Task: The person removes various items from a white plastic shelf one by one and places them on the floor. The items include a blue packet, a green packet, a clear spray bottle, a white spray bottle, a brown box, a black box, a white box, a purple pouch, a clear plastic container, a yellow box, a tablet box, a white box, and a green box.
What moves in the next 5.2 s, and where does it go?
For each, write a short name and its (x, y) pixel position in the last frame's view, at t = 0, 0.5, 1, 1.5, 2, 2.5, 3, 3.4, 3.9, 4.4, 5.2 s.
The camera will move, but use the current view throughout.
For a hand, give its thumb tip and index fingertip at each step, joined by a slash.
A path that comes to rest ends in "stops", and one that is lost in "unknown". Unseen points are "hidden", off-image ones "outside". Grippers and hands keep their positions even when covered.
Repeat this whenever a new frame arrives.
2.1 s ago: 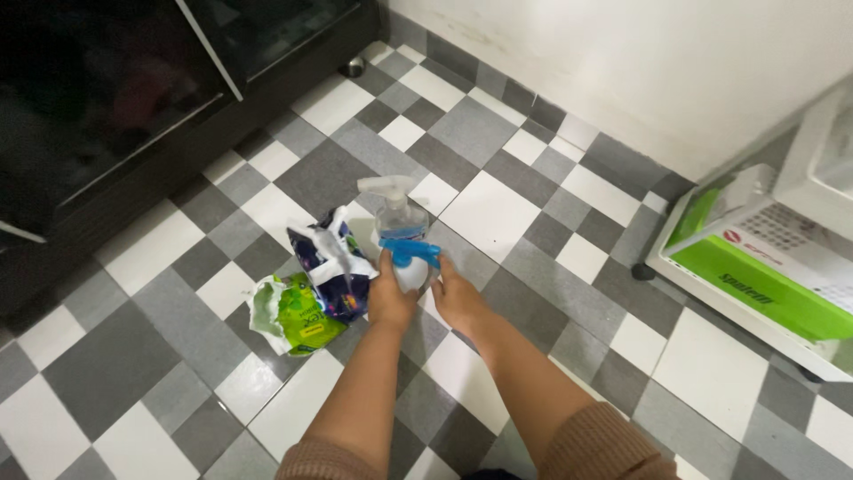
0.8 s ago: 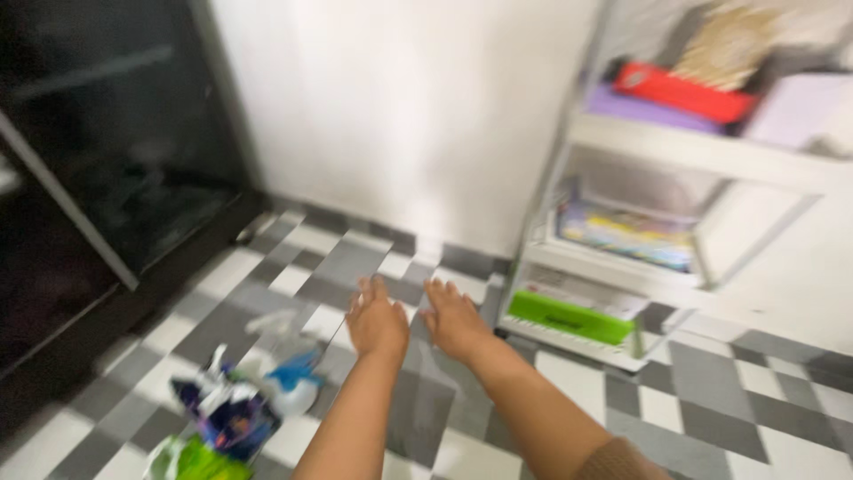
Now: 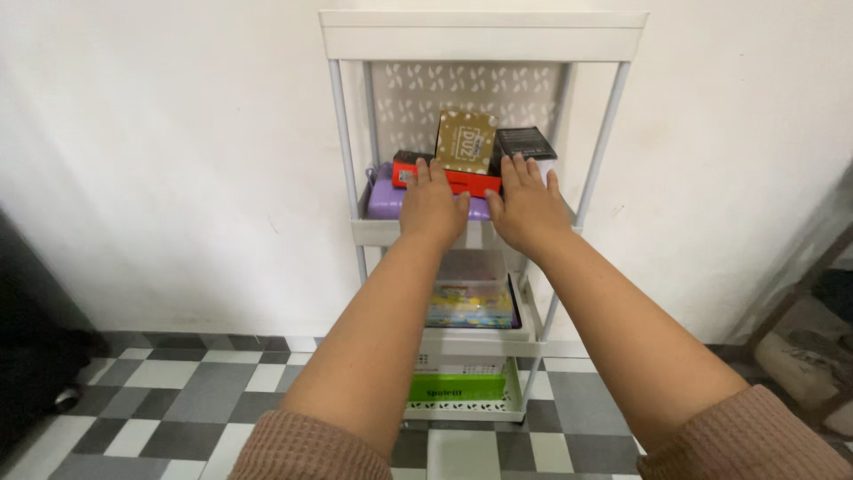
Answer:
small golden-brown box: (465, 140) (465, 140) (470, 149) (467, 145) (324, 272) outside outside outside outside outside outside
left hand: (466, 194)/(430, 156) (463, 185)/(429, 146) (463, 184)/(436, 141) (460, 184)/(427, 137) (344, 294)/(298, 248) outside outside outside outside outside outside
right hand: (491, 193)/(510, 157) (488, 174)/(508, 150) (479, 186)/(501, 152) (474, 197)/(495, 144) (368, 328)/(386, 238) outside outside outside outside outside outside

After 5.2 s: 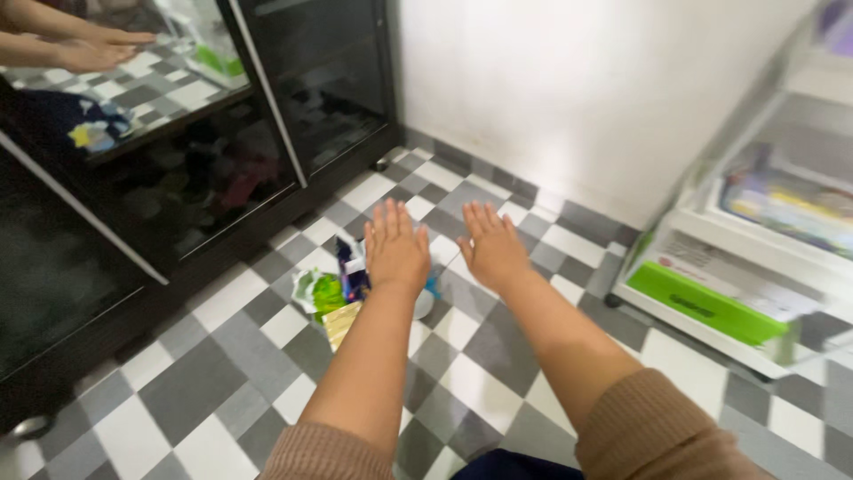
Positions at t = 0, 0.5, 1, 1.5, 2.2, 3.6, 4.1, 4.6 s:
black and red box: outside outside outside outside outside outside outside (803, 190)
left hand: (423, 228)/(398, 203) (676, 138)/(643, 99) outside outside outside outside outside (739, 217)/(680, 170)
right hand: (461, 241)/(468, 205) (704, 157)/(737, 105) outside outside outside outside outside (827, 256)/outside

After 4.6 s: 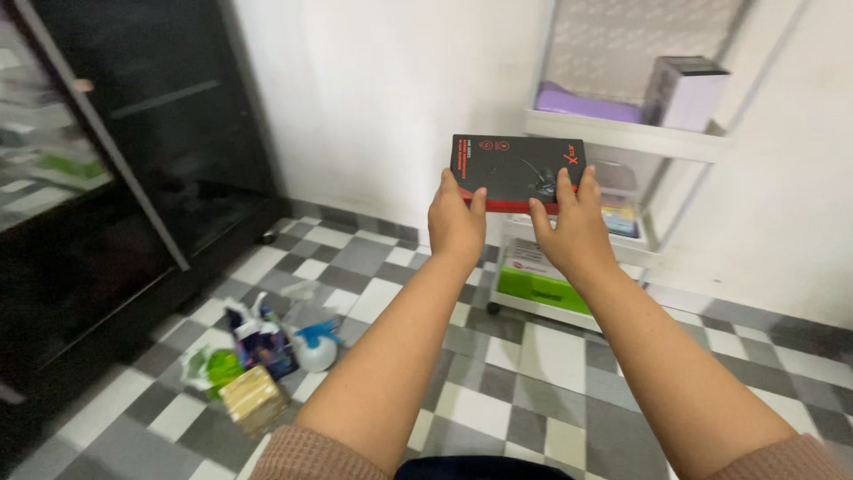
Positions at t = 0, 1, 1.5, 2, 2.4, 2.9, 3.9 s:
black and red box: (517, 171) (214, 291) (239, 375) (257, 397) (257, 392) (239, 396) (239, 396)
left hand: (481, 192)/(445, 170) (172, 329)/(124, 323) (208, 407)/(170, 409) (228, 423)/(196, 427) (232, 403)/(191, 403) (291, 268)/(260, 244) (553, 155)/(530, 122)
right hand: (535, 206)/(566, 172) (235, 317)/(249, 276) (255, 389)/(262, 355) (273, 406)/(274, 375) (272, 393)/(272, 360) (319, 278)/(324, 248) (590, 167)/(606, 136)

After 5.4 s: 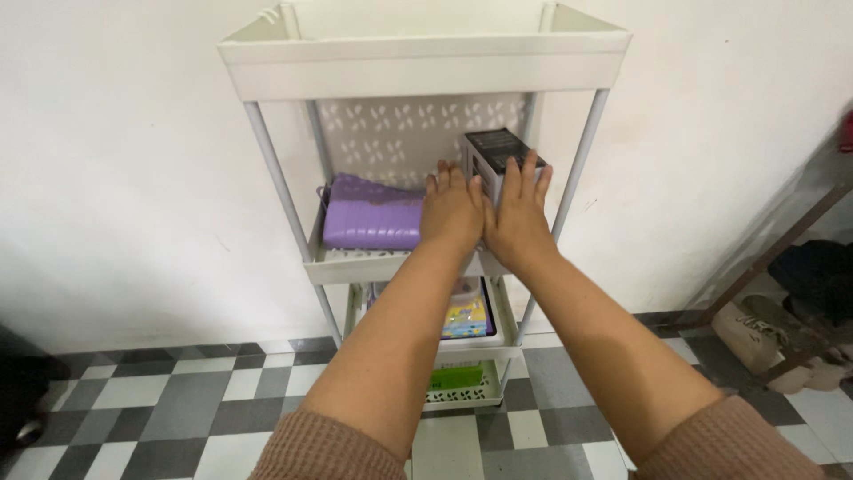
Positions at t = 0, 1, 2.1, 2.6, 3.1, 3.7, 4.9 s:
white speaker box: (501, 167) (463, 194) (442, 224) (371, 422) outside outside outside
left hand: (477, 178)/(454, 161) (443, 169)/(423, 168) (383, 235)/(376, 208) (288, 463)/(290, 391) outside outside outside
right hand: (484, 198)/(514, 160) (499, 194)/(505, 206) (493, 248)/(506, 215) (436, 445)/(455, 381) outside outside outside

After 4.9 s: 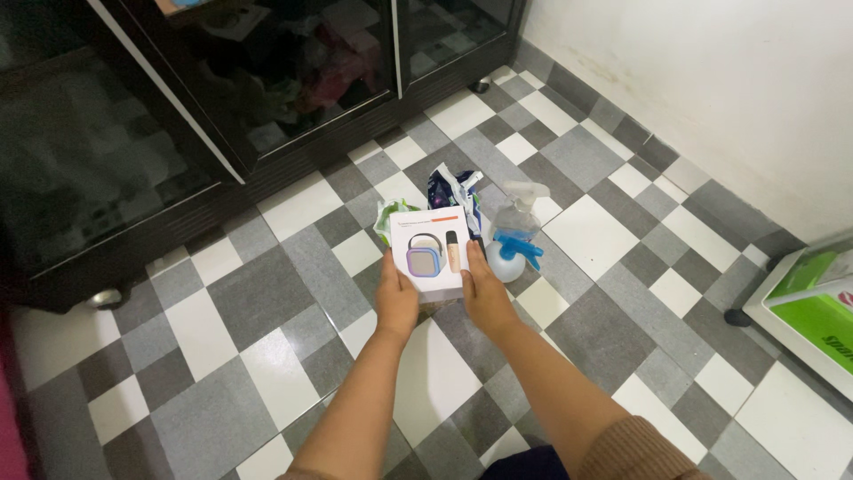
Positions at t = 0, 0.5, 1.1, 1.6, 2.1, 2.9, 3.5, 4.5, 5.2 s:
white speaker box: (432, 251) (443, 271) stops
left hand: (400, 272)/(390, 247) (406, 271)/(388, 240) (470, 239)/(446, 203) (717, 200)/(694, 140) outside outside outside outside outside
right hand: (464, 273)/(470, 242) (463, 271)/(471, 240) (508, 252)/(519, 213) (753, 228)/(789, 174) outside outside outside outside unknown

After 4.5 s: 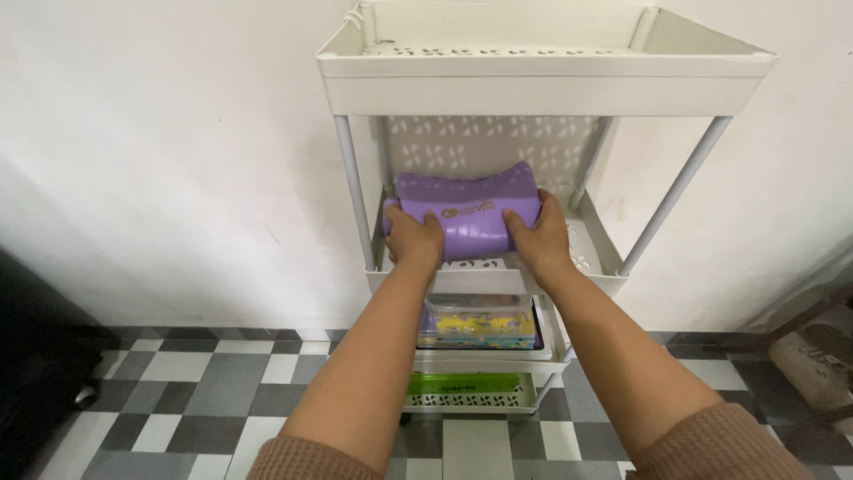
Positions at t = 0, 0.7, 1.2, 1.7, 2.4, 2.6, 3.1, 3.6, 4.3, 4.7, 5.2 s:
purple pouch: (467, 213) (503, 230) (503, 356) outside outside outside outside outside outside stops
left hand: (431, 215)/(392, 203) (445, 218)/(408, 199) (439, 334)/(397, 315) outside outside outside outside outside outside outside outside
right hand: (508, 213)/(537, 190) (551, 233)/(605, 204) (554, 351)/(616, 317) outside outside outside outside outside outside outside outside

